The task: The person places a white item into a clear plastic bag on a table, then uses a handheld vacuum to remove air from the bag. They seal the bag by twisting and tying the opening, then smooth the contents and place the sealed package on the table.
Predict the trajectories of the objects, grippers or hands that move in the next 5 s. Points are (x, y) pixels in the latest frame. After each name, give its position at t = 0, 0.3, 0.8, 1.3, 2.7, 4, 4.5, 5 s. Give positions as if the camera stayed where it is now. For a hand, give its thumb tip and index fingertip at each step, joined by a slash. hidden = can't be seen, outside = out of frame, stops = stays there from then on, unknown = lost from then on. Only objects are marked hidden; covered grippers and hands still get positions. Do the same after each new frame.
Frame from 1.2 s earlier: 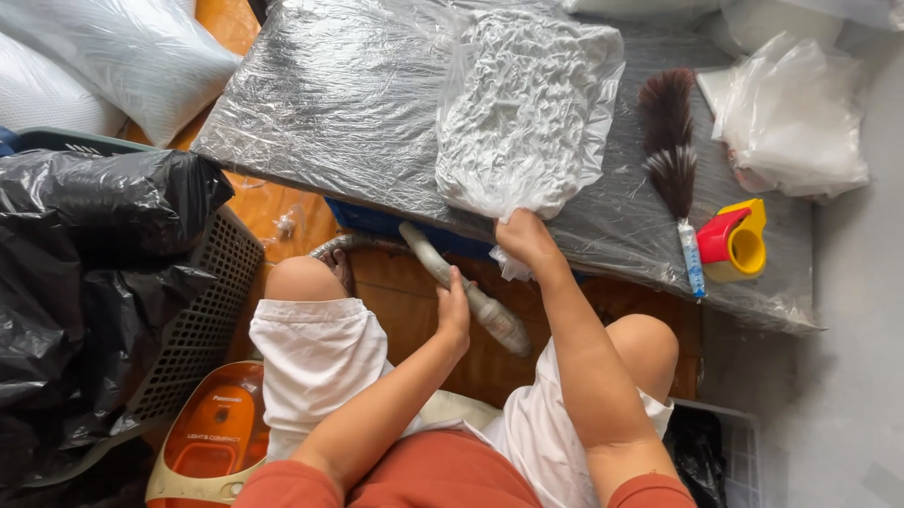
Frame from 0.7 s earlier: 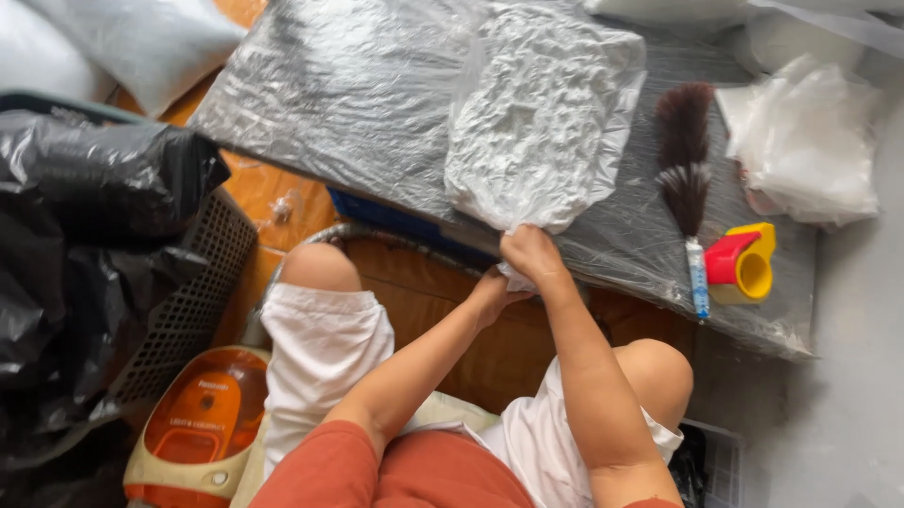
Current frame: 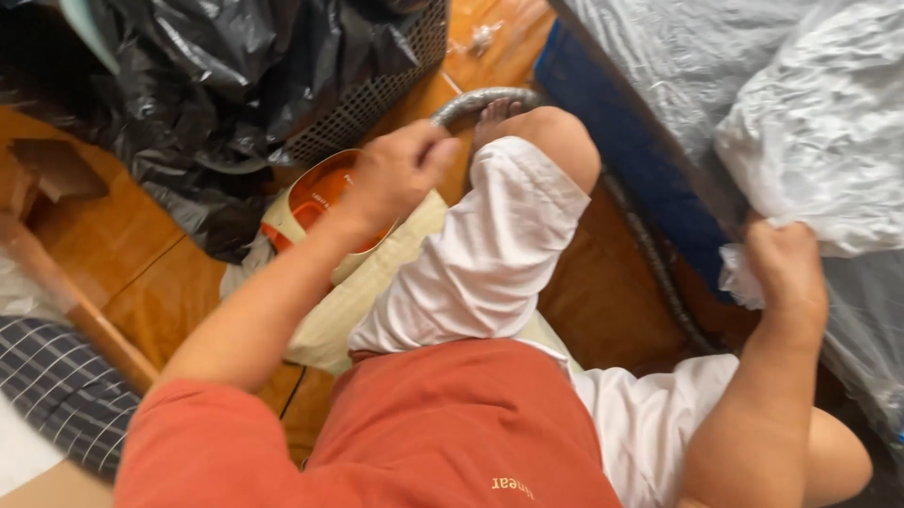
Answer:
clear plastic bag with compressed white item: (826, 127) (788, 139) outside outside outside outside outside outside
left hand: (449, 146)/(443, 150) (329, 272)/(299, 266) (329, 266)/(308, 269) (560, 55)/(533, 68) (832, 299)/outside outside (825, 303)/outside (803, 194)/(722, 192)
right hand: (753, 217)/(758, 226) (751, 219)/(754, 226) (749, 205)/(743, 227) (741, 226)/(733, 237) (697, 238)/(707, 236) (778, 244)/(745, 248) (706, 260)/(694, 262) (780, 254)/(767, 238)

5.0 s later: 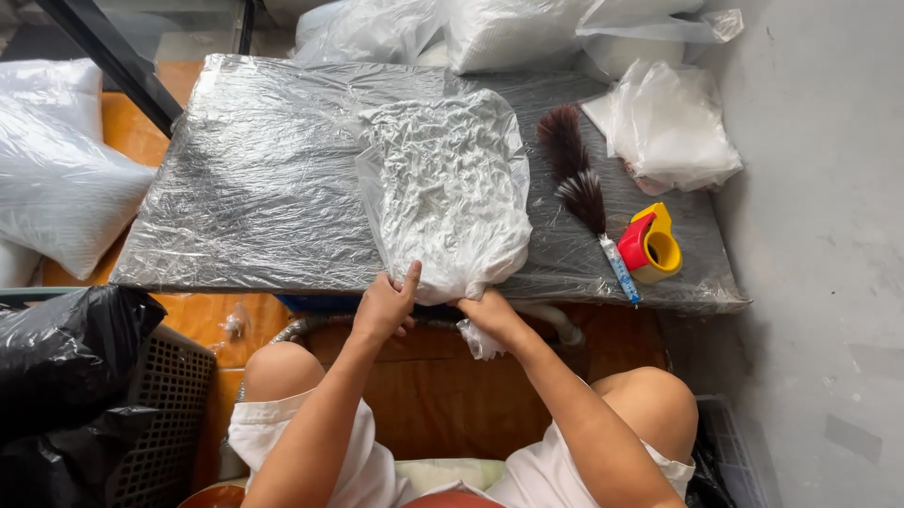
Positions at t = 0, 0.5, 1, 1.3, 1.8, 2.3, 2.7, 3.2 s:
clear plastic bag with compressed white item: (449, 195) (457, 164) (451, 168) (452, 170) (453, 170) (464, 165) (476, 167) (458, 165)
left hand: (423, 265)/(404, 293) (420, 228)/(410, 247) (442, 254)/(434, 277) (441, 260)/(436, 280) (454, 283)/(456, 289) (453, 285)/(457, 295) (452, 282)/(450, 289) (455, 289)/(455, 291)
right hand: (445, 300)/(443, 293) (457, 259)/(458, 266) (439, 280)/(451, 295) (448, 287)/(461, 293) (449, 301)/(457, 291) (454, 299)/(461, 296) (455, 310)/(461, 292) (450, 337)/(448, 321)

